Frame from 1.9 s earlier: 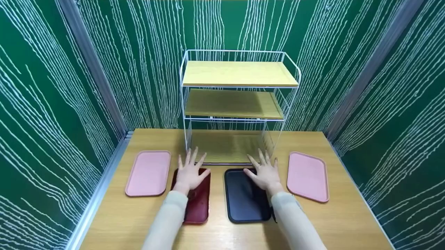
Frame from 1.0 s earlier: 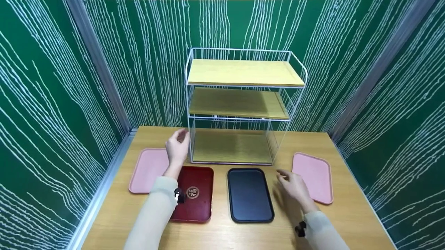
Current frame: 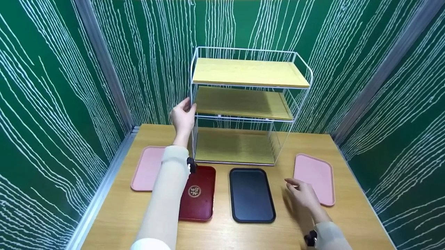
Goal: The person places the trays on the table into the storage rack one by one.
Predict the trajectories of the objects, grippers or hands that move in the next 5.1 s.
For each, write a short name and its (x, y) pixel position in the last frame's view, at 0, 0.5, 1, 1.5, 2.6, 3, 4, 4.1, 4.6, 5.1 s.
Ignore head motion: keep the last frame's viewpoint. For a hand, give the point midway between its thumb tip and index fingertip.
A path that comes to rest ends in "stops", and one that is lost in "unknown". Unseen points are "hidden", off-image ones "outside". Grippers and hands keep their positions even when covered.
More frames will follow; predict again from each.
right hand: (295, 180) (294, 181) (305, 177) (328, 181) (341, 196) stops

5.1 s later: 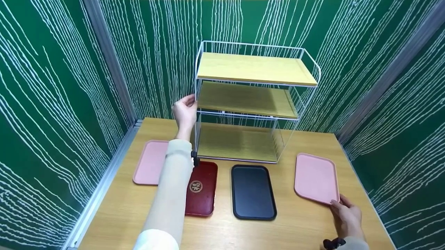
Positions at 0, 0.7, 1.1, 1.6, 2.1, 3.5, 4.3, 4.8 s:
pink tray: (316, 178) (317, 178) (320, 174) (321, 165) (322, 159) (334, 138) (340, 130) (341, 125)
right hand: (344, 196) (345, 195) (348, 193) (349, 183) (351, 177) (368, 160) (374, 157) (376, 154)

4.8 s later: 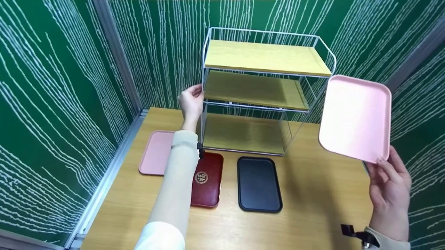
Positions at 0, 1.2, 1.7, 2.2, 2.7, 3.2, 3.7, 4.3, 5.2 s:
pink tray: (356, 118) (311, 98) (298, 91) (291, 85) (289, 81) (287, 79) (283, 76) (278, 71) (275, 66)
right hand: (392, 150) (350, 126) (336, 117) (329, 109) (329, 102) (324, 100) (321, 94) (315, 88) (309, 80)

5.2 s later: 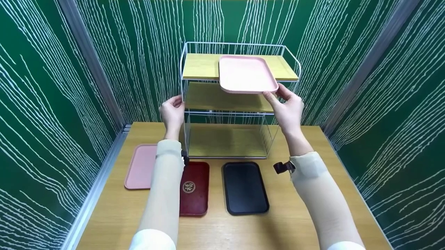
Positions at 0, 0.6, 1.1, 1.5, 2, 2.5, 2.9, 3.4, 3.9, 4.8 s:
pink tray: (247, 74) (245, 70) (243, 68) stops
right hand: (278, 84) (275, 81) (272, 79) (271, 77) (271, 76) (271, 77) (274, 80) (275, 90) (268, 113) (265, 154)

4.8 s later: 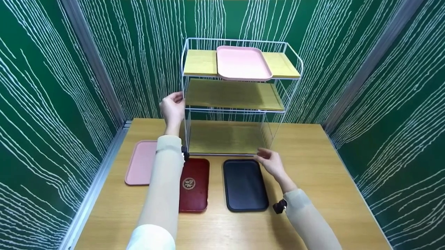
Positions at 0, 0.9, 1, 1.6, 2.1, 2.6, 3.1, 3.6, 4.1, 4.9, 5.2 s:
right hand: (265, 152) (271, 176) (271, 177) (272, 190) (273, 193) (275, 194) (276, 191) (275, 190) (276, 191) (276, 189) (277, 187)

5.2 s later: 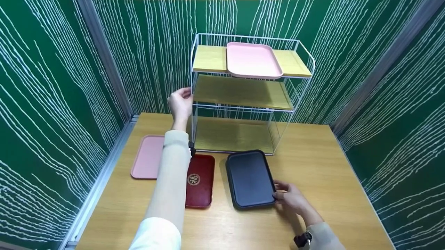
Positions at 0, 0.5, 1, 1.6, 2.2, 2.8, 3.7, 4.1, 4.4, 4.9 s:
black tray: (251, 178) (251, 176) (253, 170) (254, 163) (254, 158) (251, 149) (249, 137) (247, 131) (244, 124) (241, 118)
right hand: (282, 187) (281, 184) (284, 179) (286, 174) (285, 169) (284, 161) (282, 150) (281, 144) (277, 138) (273, 130)

